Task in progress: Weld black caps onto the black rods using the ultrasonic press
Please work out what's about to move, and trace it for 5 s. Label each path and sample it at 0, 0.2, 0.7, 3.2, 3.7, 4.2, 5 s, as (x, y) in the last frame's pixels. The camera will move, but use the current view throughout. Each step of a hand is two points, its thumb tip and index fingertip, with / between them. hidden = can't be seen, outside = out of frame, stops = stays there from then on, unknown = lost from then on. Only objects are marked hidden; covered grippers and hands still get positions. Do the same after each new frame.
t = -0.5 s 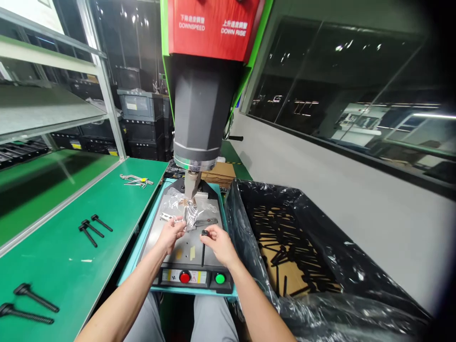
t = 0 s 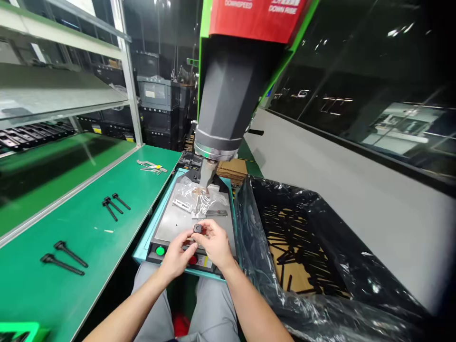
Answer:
black rod with round head: (195, 237) (180, 237) (74, 251) stops
small black cap: hidden hidden hidden hidden (208, 281) (213, 269) (201, 260)
left hand: (197, 245)/(200, 235) (178, 245)/(181, 243) (80, 262)/(83, 260) unknown
right hand: (193, 234)/(197, 227) (182, 240)/(188, 219) (179, 258)/(182, 236) unknown

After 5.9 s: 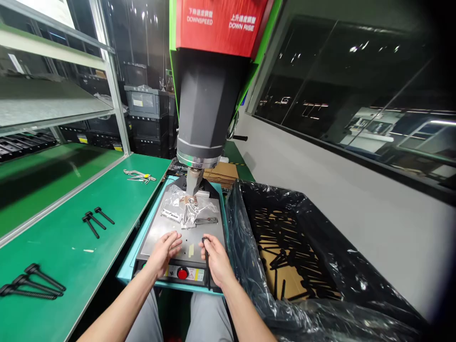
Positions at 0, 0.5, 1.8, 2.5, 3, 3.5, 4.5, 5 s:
black rod with round head: (207, 256) (192, 225) (191, 206) stops
small black cap: (205, 239) (194, 215) (193, 204) (194, 202) hidden hidden hidden hidden
left hand: (177, 232)/(177, 232) (188, 213)/(184, 215) (189, 211)/(186, 214) (190, 214)/(187, 216) (151, 248)/(144, 242) (147, 263)/(141, 250) (147, 259)/(138, 250) (176, 233)/(174, 230)
right hand: (205, 239)/(203, 237) (192, 214)/(193, 210) (192, 199)/(191, 197) (200, 213)/(200, 209) (221, 259)/(224, 249) (222, 277)/(230, 260) (223, 278)/(231, 260) (210, 236)/(207, 231)

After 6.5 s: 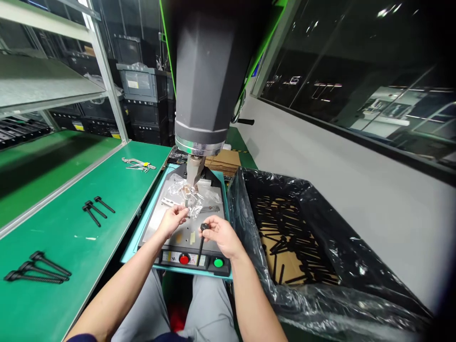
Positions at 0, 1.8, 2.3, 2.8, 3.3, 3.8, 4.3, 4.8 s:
black rod with round head: (202, 242) (54, 259) stops
black rod with round head: hidden hidden hidden (295, 266) (204, 286) (198, 277) (206, 286) (204, 271)
small black cap: (204, 226) (45, 249) stops
small black cap: hidden hidden hidden (154, 272) (182, 264) (190, 267) (195, 264) (198, 258)

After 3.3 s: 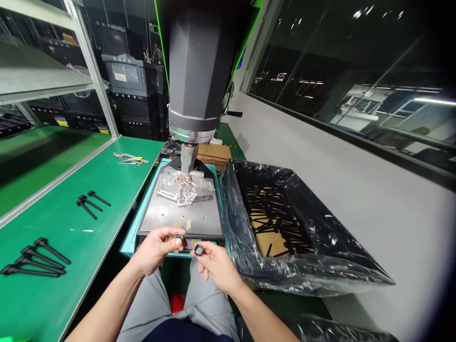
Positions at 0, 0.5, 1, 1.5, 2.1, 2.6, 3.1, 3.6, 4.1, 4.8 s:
black rod with round head: (202, 258) (198, 250) (205, 255) (205, 244) (206, 240) (195, 203) (191, 186) (186, 180) stops
small black cap: (181, 240) (189, 242) (193, 240) (196, 236) (197, 229) (196, 195) (192, 183) (188, 179) (189, 179) hidden
left hand: (183, 240)/(185, 233) (189, 240)/(192, 234) (192, 235)/(198, 233) (194, 237)/(196, 232) (189, 225)/(190, 220) (183, 191)/(181, 194) (184, 189)/(182, 194) (185, 190)/(183, 194) stops
right hand: (196, 253)/(192, 248) (191, 247)/(189, 255) (195, 242)/(195, 254) (196, 238)/(196, 252) (197, 227)/(192, 226) (194, 195)/(195, 192) (189, 186)/(189, 180) (186, 180)/(187, 175) (186, 180)/(188, 175) (201, 212)/(202, 205)

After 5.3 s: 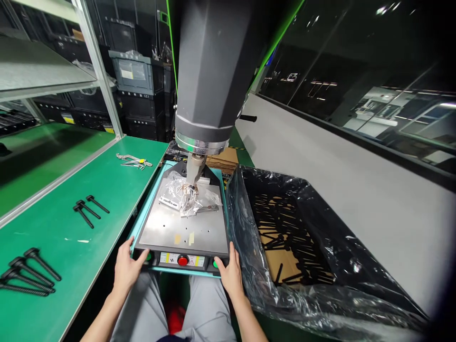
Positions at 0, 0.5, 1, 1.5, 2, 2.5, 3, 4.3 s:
black rod with round head: (191, 196) (191, 196) (191, 196) (191, 196) (191, 196) (193, 196) (197, 211) (78, 217)
left hand: (146, 247)/(136, 236) (145, 252)/(139, 237) (147, 254)/(139, 238) (142, 242)/(134, 236) (173, 220)/(171, 217) (187, 201)/(182, 202) (187, 198)/(182, 200) (97, 212)/(92, 213)
right hand: (219, 257)/(230, 242) (221, 263)/(229, 246) (221, 265)/(230, 246) (225, 261)/(229, 247) (212, 228)/(211, 223) (194, 196)/(195, 186) (195, 201)/(195, 197) (199, 255)/(198, 242)

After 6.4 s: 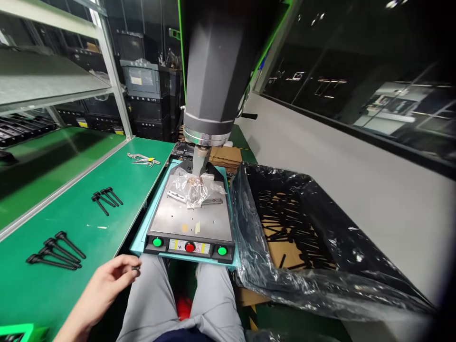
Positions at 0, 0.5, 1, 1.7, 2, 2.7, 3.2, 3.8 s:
black rod with round head: hidden (234, 311) (199, 260) (206, 261) (212, 271) (211, 222) (203, 197) (199, 187)
small black cap: (135, 269) (188, 249) (187, 244) (198, 245) (199, 246) (215, 207) (208, 194) (201, 180)
left hand: (138, 270)/(138, 266) (185, 252)/(185, 247) (187, 242)/(185, 239) (196, 246)/(196, 240) (197, 247)/(197, 244) (188, 203)/(187, 206) (190, 200)/(185, 201) (190, 198)/(186, 199)

